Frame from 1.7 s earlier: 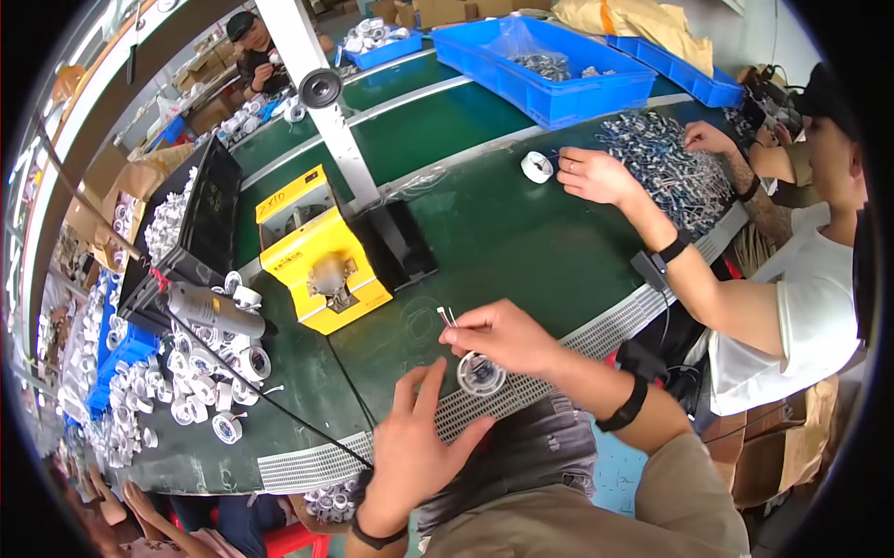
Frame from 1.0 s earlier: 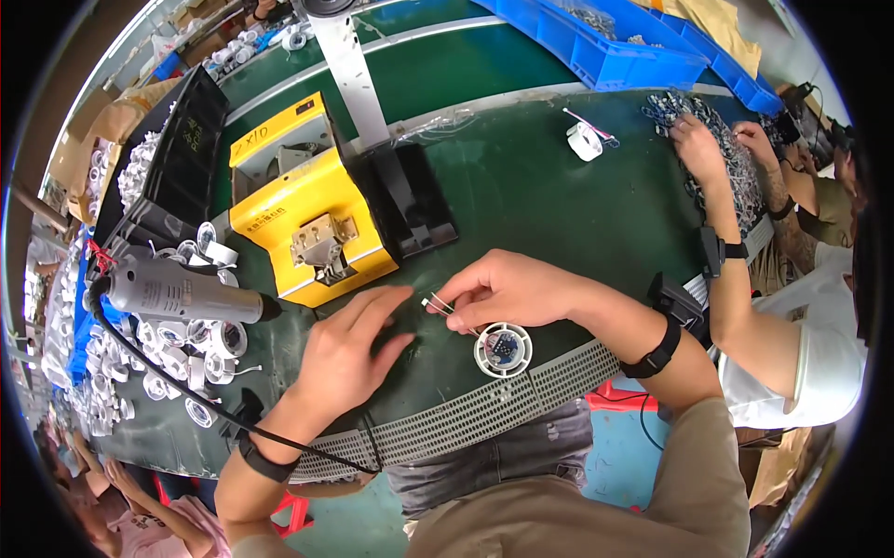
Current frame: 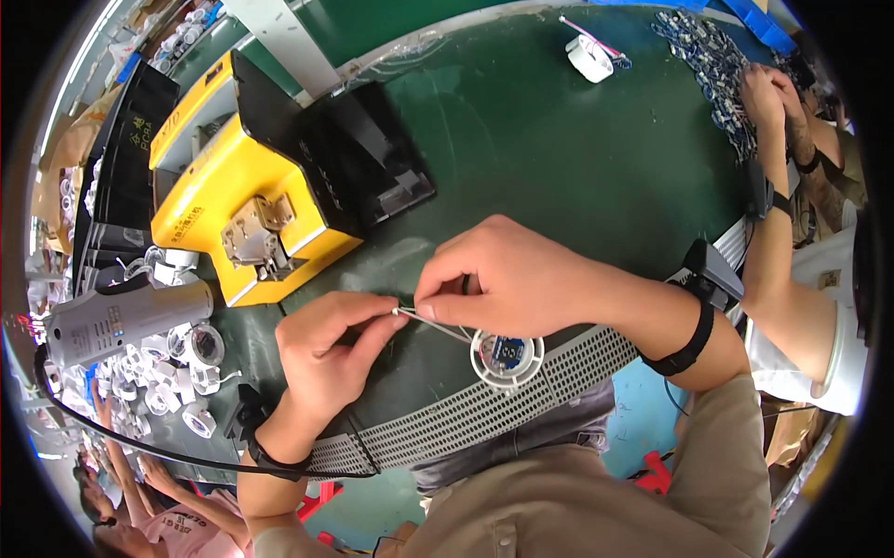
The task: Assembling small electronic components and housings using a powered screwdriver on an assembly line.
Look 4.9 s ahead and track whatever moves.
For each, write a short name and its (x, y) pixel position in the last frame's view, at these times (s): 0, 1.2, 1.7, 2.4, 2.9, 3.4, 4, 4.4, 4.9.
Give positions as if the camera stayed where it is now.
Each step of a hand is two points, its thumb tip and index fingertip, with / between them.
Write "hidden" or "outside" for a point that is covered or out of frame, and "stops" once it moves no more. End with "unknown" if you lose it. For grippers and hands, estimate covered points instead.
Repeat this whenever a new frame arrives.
white round housing with circuit board and wires: (507, 354) (517, 342) (518, 345) (519, 350) (521, 349) stops
left hand: (396, 322)/(387, 307) (399, 318)/(391, 306) (397, 324)/(389, 312) (403, 329)/(398, 319) (403, 328)/(401, 322) unknown
right hand: (437, 312)/(434, 308) (440, 311)/(438, 305) (443, 314)/(441, 308) (445, 323)/(453, 317) (449, 328)/(458, 322) (454, 329)/(462, 323) (456, 331)/(466, 327) stops

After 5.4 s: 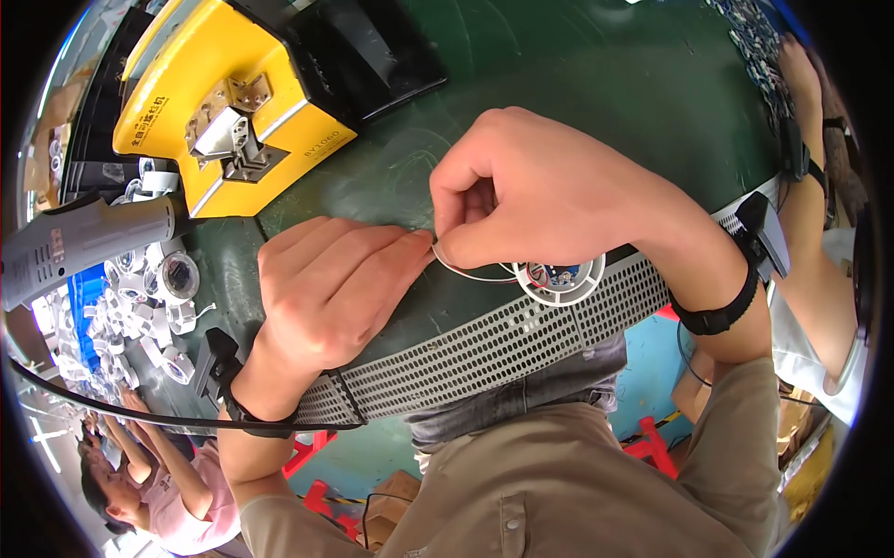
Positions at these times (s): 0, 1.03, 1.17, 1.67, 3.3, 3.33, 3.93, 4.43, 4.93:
white round housing with circuit board and wires: (560, 273) (557, 278) (552, 279) (534, 280) (535, 294) (535, 296) (523, 333) (527, 309) (531, 313)
left hand: (412, 255)/(411, 242) (416, 281)/(415, 267) (415, 280)/(415, 269) (418, 277)/(417, 267) (418, 274)/(412, 263) (419, 273)/(413, 262) (426, 270)/(426, 255) (415, 254)/(422, 247) (406, 262)/(413, 262)
right hand: (469, 247)/(480, 244) (463, 266)/(464, 257) (459, 268)/(456, 259) (455, 265)/(455, 257) (453, 271)/(449, 261) (453, 271)/(449, 261) (456, 274)/(461, 255) (445, 269)/(452, 251) (448, 279)/(448, 268)

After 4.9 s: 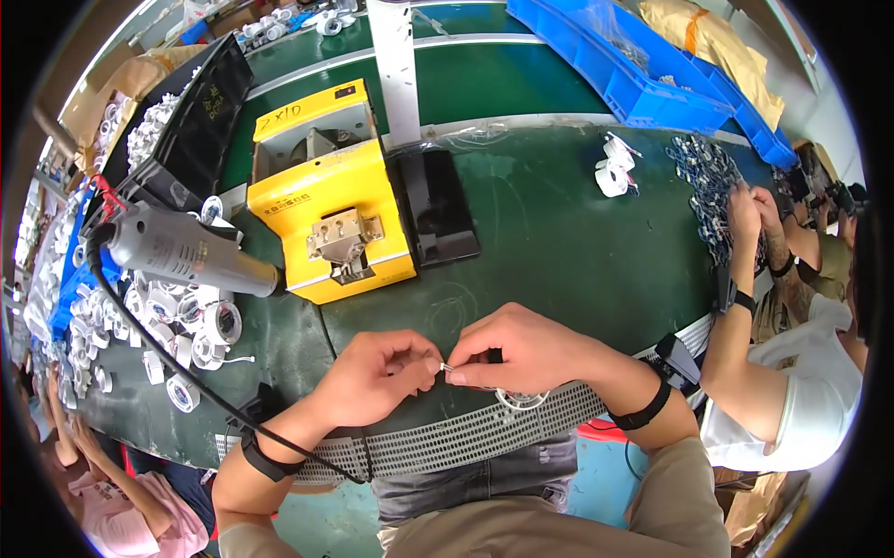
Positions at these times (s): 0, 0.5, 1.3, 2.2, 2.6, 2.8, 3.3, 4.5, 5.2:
white round housing with circuit board and wires: (522, 396) (314, 358) (243, 362) (208, 322) stops
white round housing with circuit board and wires: (612, 177) (612, 177) (612, 177) (564, 202) (397, 310) (381, 327) (393, 345) (391, 316) (419, 335)
left hand: (434, 366)/(436, 367) (243, 389)/(250, 391) (267, 364)/(248, 342) (356, 380)/(363, 367) (420, 337)/(402, 274) (393, 354)/(377, 294) (357, 292)/(417, 312) (383, 320)/(396, 272) (405, 331)/(413, 269)
right hand: (462, 381)/(460, 375) (472, 334)/(467, 334) (469, 335)/(469, 333) (555, 228)/(575, 203) (422, 354)/(417, 315) (413, 354)/(411, 342) (428, 352)/(437, 348) (435, 345)/(415, 328) (428, 338)/(429, 295)

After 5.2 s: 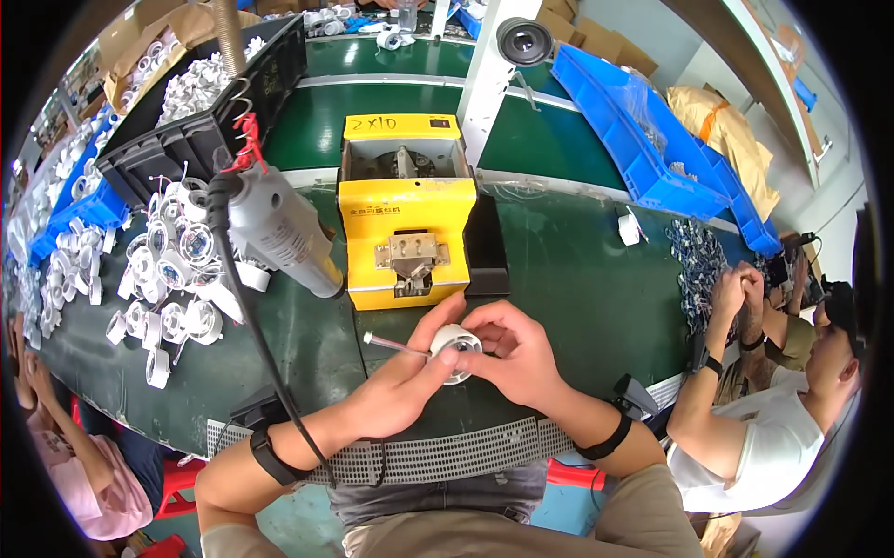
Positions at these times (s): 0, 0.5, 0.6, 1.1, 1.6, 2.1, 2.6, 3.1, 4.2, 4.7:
white round housing with circuit board and wires: (455, 353) (407, 369) (404, 371) (405, 347) (405, 349) (405, 349) (396, 340) (393, 344) (232, 280) hidden
white round housing with circuit board and wires: (630, 229) (630, 229) (630, 229) (630, 229) (630, 229) (630, 229) hidden hidden (615, 221) (564, 270)
white round housing with circuit board and wires: hidden (633, 230) (633, 230) (633, 230) (633, 230) (633, 230) (633, 230) (633, 230) hidden (598, 246)
grey electric screwdriver: (284, 230) (299, 228) (300, 222) (500, 175) (467, 161) (481, 163) (454, 254) (432, 258) (272, 234) (272, 234)
left hand: (448, 348)/(455, 295) (413, 339)/(430, 316) (414, 343)/(430, 319) (414, 338)/(422, 321) (412, 338)/(421, 324) (411, 339)/(420, 324) (402, 330)/(413, 318) (401, 329)/(413, 323) (238, 280)/(225, 265) (339, 390)/(322, 387)
right hand: (458, 357)/(465, 320) (309, 290)/(344, 205) (307, 278)/(342, 201) (469, 185)/(493, 151) (451, 186)/(472, 150) (449, 182)/(464, 153) (447, 266)/(465, 215) (419, 283)/(437, 235) (600, 211)/(632, 199) (549, 284)/(573, 250)

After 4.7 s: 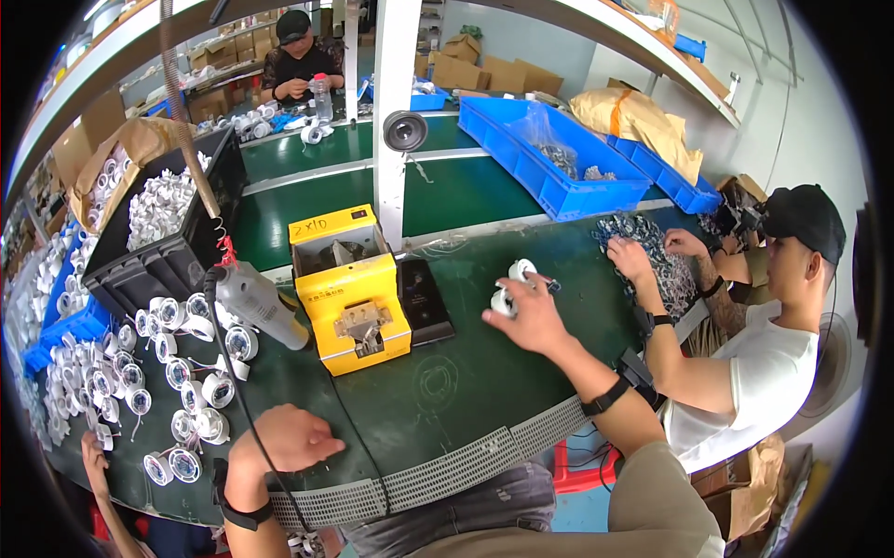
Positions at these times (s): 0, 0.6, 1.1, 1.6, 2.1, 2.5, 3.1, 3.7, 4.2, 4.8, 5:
white round housing with circuit board and wires: (504, 301) (384, 402) (368, 411) (380, 415) (365, 392) (381, 401) (380, 400) (378, 385) (380, 402) stops
white round housing with circuit board and wires: (522, 272) (512, 294) stops
grey electric screwdriver: (260, 303) (260, 303) (260, 303) (260, 303) (260, 303) (260, 303) (260, 303) (252, 330) (435, 223) (442, 244) (453, 305)
left hand: (336, 447)/(322, 448) (372, 405)/(380, 370) (350, 389)/(383, 379) (367, 389)/(394, 385) (341, 383)/(361, 364) (372, 406)/(383, 364) (375, 410)/(374, 355) (374, 407)/(374, 378) (376, 395)/(382, 381) stops
right hand: (492, 316)/(506, 281) (388, 409)/(378, 353) (407, 393)/(414, 404) (394, 422)/(411, 420) (407, 384)/(402, 369) (401, 403)/(395, 386) (386, 408)/(389, 377) (263, 370)/(276, 292) (370, 257)/(385, 218) (379, 286)/(384, 251) (393, 348)/(391, 298)

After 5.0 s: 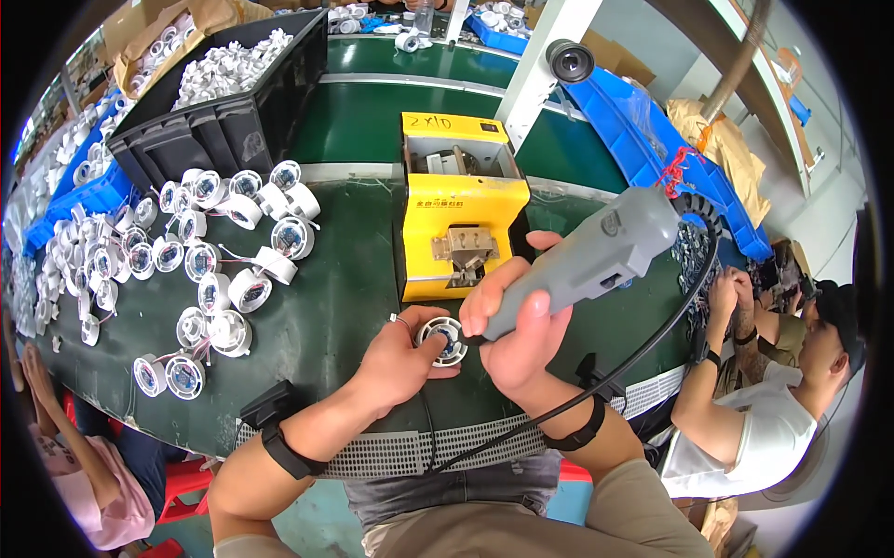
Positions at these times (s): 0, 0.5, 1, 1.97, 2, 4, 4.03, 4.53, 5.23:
white round housing with circuit board and wires: (443, 342) (439, 340) (308, 278) hidden hidden hidden hidden hidden hidden
white round housing with circuit board and wires: (601, 265) (601, 265) (601, 265) (444, 361) (443, 363) (457, 345) stops
grey electric screwdriver: (587, 261) (558, 266) (380, 212) (380, 212) (380, 212) (380, 212) (380, 212) (380, 212) (593, 189)
left hand: (446, 334)/(449, 321) (444, 332)/(447, 320) (307, 291)/(292, 245) (467, 369)/(469, 340) (464, 357)/(467, 341) (446, 330)/(473, 289) (448, 332)/(473, 288) (466, 354)/(467, 316) (449, 342)/(453, 318)
right hand: (538, 292)/(525, 231) (510, 311)/(502, 248) (547, 288)/(547, 229) (494, 364)/(483, 367) (494, 366)/(486, 370) (469, 360)/(477, 340) (472, 358)/(481, 339) (476, 316)/(480, 280) (549, 182)/(557, 151)

